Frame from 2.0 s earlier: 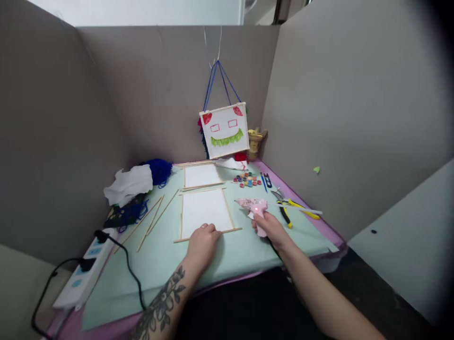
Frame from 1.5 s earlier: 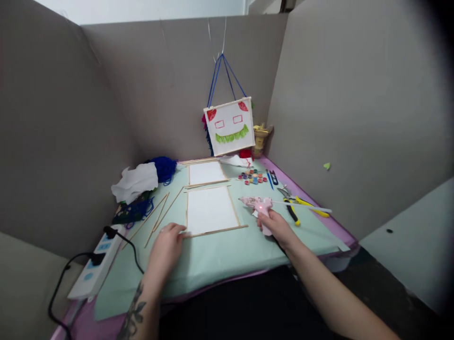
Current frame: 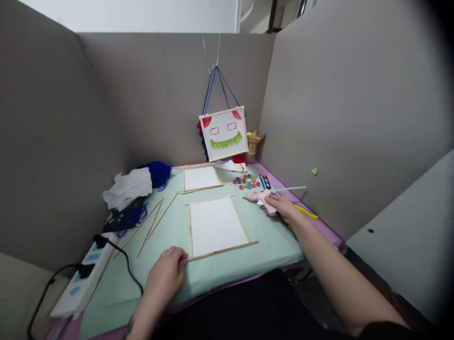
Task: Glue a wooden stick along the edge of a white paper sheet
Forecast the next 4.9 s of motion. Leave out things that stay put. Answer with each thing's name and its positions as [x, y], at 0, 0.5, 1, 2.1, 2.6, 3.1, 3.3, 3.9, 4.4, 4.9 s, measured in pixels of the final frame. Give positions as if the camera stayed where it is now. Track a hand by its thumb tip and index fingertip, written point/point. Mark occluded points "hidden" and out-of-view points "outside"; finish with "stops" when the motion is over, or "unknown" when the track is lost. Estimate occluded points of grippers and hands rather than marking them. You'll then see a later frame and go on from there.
white paper sheet framed with sticks: [216, 226] [217, 226] [214, 230] [203, 176] [199, 179] [191, 179] [180, 186] [199, 181] stops
white paper sheet framed with sticks: [201, 178] [201, 178] [201, 178] hidden hidden [190, 179] [179, 185] hidden hidden hidden
left hand: [183, 260]/[186, 264] [185, 246]/[187, 229] [191, 232]/[191, 225] [187, 176]/[186, 175] [184, 176]/[183, 178] [174, 178]/[175, 178] [159, 182]/[163, 182] [178, 187]/[168, 174] [178, 187]/[171, 174] [177, 187]/[177, 178]
right hand: [263, 198]/[264, 203] [252, 208]/[252, 206] [241, 217]/[241, 212] unknown

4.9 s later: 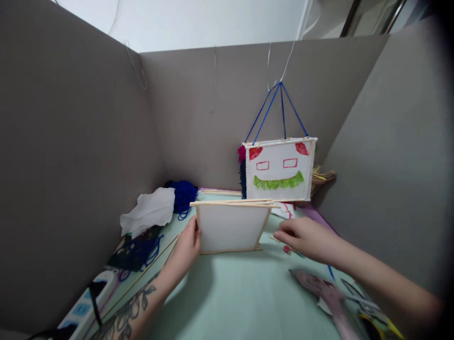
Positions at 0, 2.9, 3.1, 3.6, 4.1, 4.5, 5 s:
white paper sheet framed with sticks: [231, 228] [220, 230] [228, 239] [224, 248] [228, 235] [226, 232] [223, 235]
right hand: [272, 235]/[279, 240] [238, 205]/[230, 204] [272, 228]/[267, 225] [251, 208]/[244, 204] [258, 201]/[254, 203] [256, 226]/[260, 226] [254, 225]/[249, 216]

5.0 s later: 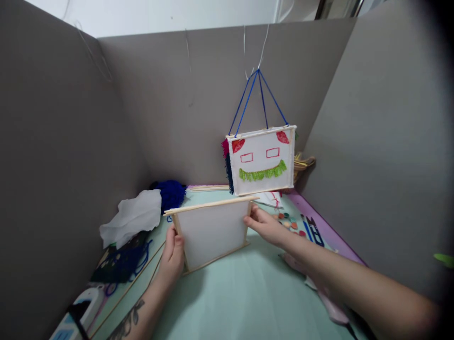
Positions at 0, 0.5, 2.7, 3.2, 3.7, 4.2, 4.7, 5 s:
white paper sheet framed with sticks: [213, 233] [218, 224] [214, 220] [219, 228] [225, 259] [222, 224] [216, 228] [213, 238]
left hand: [180, 233]/[183, 222] [189, 233]/[190, 219] [190, 239]/[190, 223] unknown
right hand: [242, 219]/[238, 210] [246, 219]/[240, 209] [244, 226]/[241, 221] [247, 228]/[241, 224] [252, 231]/[241, 222] [249, 226]/[244, 222] [242, 231]/[241, 227] [239, 241]/[239, 237]

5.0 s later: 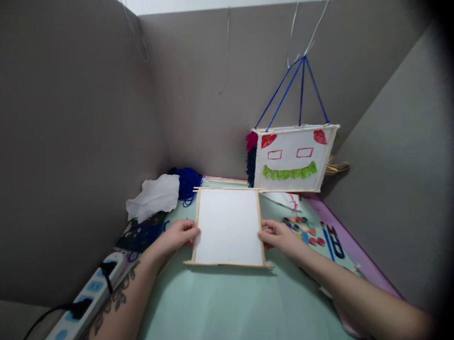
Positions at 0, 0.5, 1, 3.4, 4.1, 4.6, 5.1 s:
white paper sheet framed with sticks: [228, 227] [232, 241] [238, 213] [226, 205] stops
bunch of wooden sticks: [171, 256] [171, 256] [171, 256] [179, 236] [183, 206] [208, 213] [182, 221]
left hand: [202, 229]/[192, 237] [207, 243]/[199, 251] [209, 224]/[209, 219] [177, 239]/[172, 241] [180, 209]/[182, 215] [204, 231]/[209, 224] [191, 220]/[189, 216]
right hand: [256, 234]/[254, 230] [262, 248]/[261, 245] [259, 218]/[261, 216] unknown

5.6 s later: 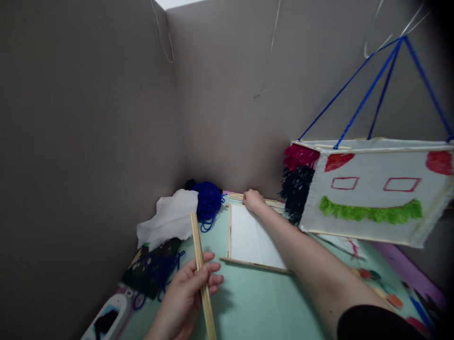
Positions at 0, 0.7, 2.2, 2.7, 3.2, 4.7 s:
bunch of wooden sticks: [203, 278] [204, 283] [205, 279] [206, 281] [202, 275] outside
single wooden stick: hidden hidden [256, 197] [256, 196] [218, 200] outside
left hand: [213, 265]/[211, 256] [210, 264]/[210, 256] [213, 268]/[214, 259] [212, 267]/[213, 259] [206, 260]/[206, 251] outside
right hand: [245, 202]/[244, 201] [245, 198]/[243, 199] [244, 195]/[240, 194] [246, 196]/[237, 188] [213, 192]/[208, 186] outside

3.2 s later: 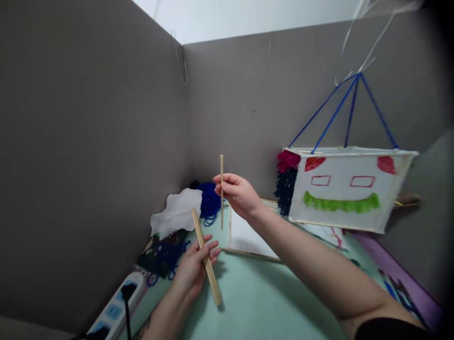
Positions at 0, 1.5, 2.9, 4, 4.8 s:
bunch of wooden sticks: [207, 258] outside outside [266, 330] [267, 333]
single wooden stick: [222, 192] outside [284, 324] [275, 306] [270, 311]
left hand: [210, 245]/[210, 239] outside outside/[277, 319] [290, 330]/[268, 311] outside/[270, 313]
right hand: [218, 185]/[215, 181] outside outside outside outside

